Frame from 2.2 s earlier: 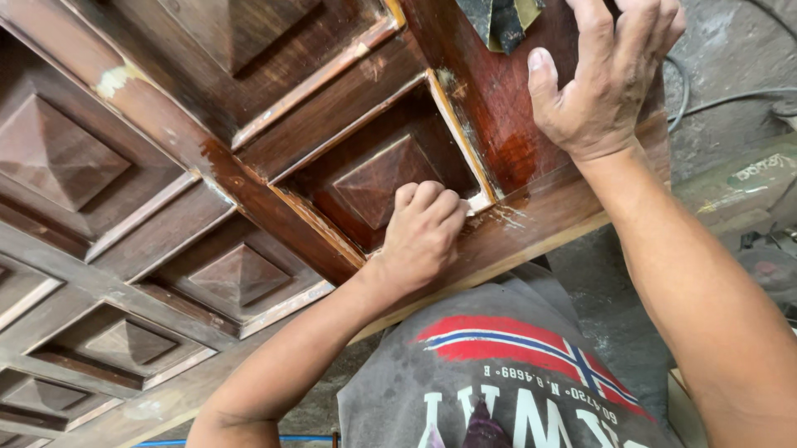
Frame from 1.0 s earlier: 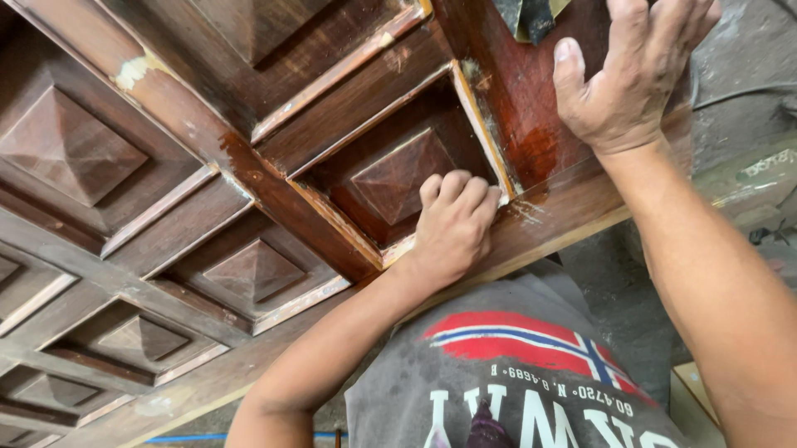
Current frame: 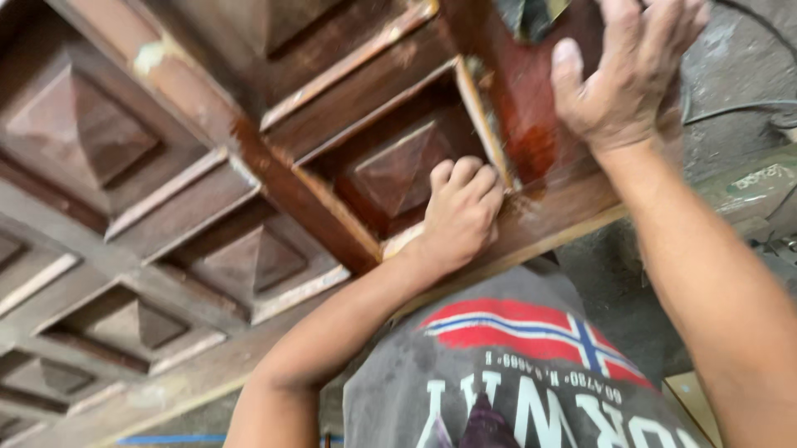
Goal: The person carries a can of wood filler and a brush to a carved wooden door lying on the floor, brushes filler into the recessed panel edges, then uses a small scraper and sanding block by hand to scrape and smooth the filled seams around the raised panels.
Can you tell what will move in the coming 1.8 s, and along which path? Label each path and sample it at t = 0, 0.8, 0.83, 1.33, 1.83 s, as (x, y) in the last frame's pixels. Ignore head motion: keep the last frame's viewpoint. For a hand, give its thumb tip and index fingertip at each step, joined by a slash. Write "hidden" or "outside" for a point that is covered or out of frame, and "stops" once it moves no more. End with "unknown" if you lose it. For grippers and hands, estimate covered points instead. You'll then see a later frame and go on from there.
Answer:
left hand: (487, 214)/(496, 190) (368, 293)/(361, 297) (366, 293)/(358, 297) (364, 289)/(344, 291) (361, 287)/(344, 287)
right hand: (563, 48)/outside (608, 17)/outside (602, 34)/outside (577, 148)/(577, 140) (454, 239)/(448, 227)

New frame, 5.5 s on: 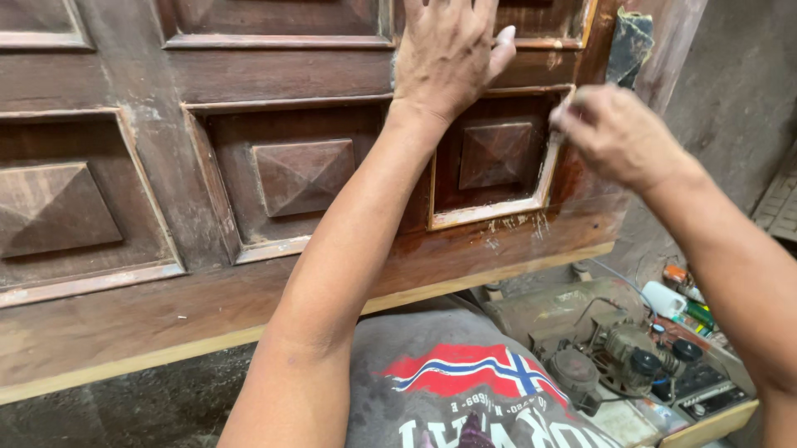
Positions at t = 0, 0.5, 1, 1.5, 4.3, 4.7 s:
small folded piece of sandpaper: (557, 118) (555, 129) (559, 112) (547, 174) (570, 146) (539, 133)
right hand: (579, 133)/(557, 121) (577, 129)/(556, 119) (586, 126)/(556, 121) (573, 166)/(544, 159) (583, 158)/(577, 159) (561, 130)/(539, 143)

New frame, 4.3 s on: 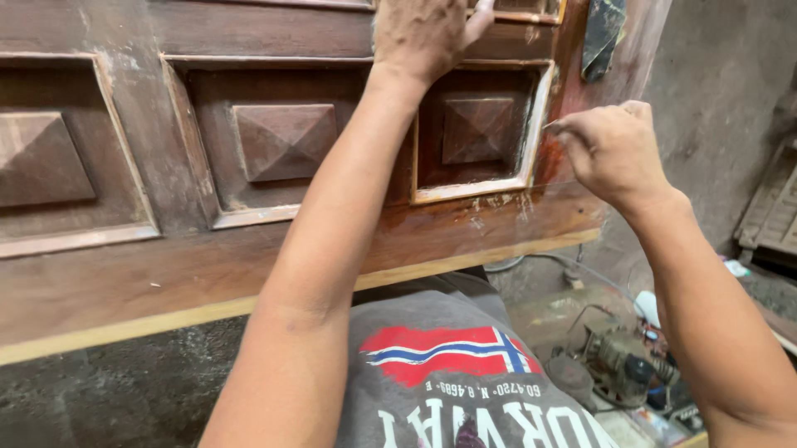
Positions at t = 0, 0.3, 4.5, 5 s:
small folded piece of sandpaper: (552, 127) (521, 115) (518, 166) (513, 166)
right hand: (565, 138)/(558, 140) (542, 112)/(521, 125) (530, 151)/(513, 157) (514, 147)/(506, 150)

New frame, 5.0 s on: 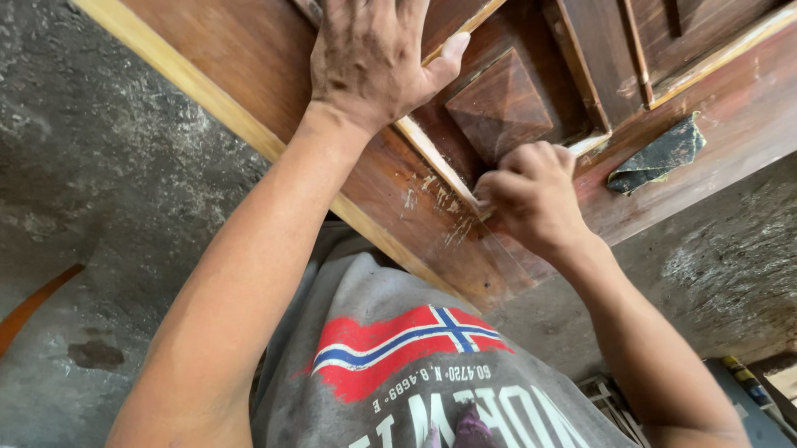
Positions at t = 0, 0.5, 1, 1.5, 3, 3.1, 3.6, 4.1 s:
small folded piece of sandpaper: (481, 204) (505, 201) (481, 221) (500, 230) (369, 131) (402, 159) (382, 138) (419, 153)
right hand: (498, 191)/(490, 186) (505, 197)/(516, 190) (484, 214)/(506, 222) (484, 221)/(499, 218) (395, 173)/(391, 145) (403, 169)/(400, 146) (399, 163)/(397, 138) (413, 155)/(411, 139)

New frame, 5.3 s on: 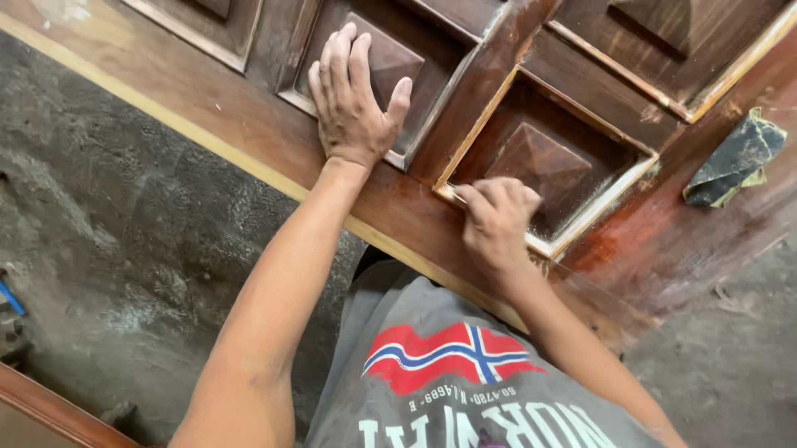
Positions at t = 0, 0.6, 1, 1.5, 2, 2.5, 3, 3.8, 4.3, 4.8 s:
small folded piece of sandpaper: (457, 195) (468, 203) (445, 197) (459, 207) (488, 213) (607, 244) (637, 260) (649, 241) (648, 229) (630, 254)
left hand: (406, 82)/(362, 38) (407, 75)/(362, 30) (406, 74)/(362, 29) (406, 74)/(362, 29) (406, 71)/(363, 27) (397, 65)/(358, 24) (393, 56)/(356, 16) (414, 163)/(391, 98) (344, 237)/(312, 216) (399, 239)/(384, 226)
right hand: (469, 203)/(460, 194) (472, 206)/(460, 193) (466, 207)/(451, 191) (471, 212)/(459, 194) (506, 228)/(492, 210) (602, 244)/(609, 232) (634, 257)/(641, 250) (649, 245)/(649, 239) (642, 234)/(642, 227) (623, 250)/(627, 240)

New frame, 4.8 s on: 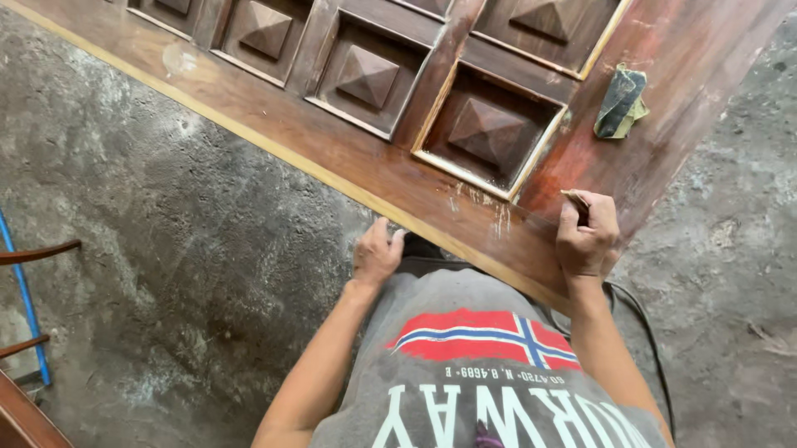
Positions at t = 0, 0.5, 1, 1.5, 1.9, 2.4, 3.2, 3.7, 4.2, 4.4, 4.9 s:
small folded piece of sandpaper: (577, 203) (592, 192) (427, 156) (413, 149) (421, 131) (432, 116) (447, 97) (442, 132) (450, 131) (451, 116) (460, 140)
left hand: (397, 230)/(385, 221) (391, 111)/(386, 89) (438, 57)/(423, 6) (432, 62)/(418, 12) (433, 64)/(418, 14) (435, 66)/(420, 15) stops
right hand: (570, 200)/(571, 191) (583, 196)/(580, 186) (426, 157)/(437, 147) (422, 136)/(433, 135) (430, 119)/(436, 120) (436, 112)/(445, 109) (451, 98)/(454, 92) (440, 123)/(446, 115) (448, 121)/(452, 115) (450, 110)/(454, 108) (457, 132)/(463, 133)

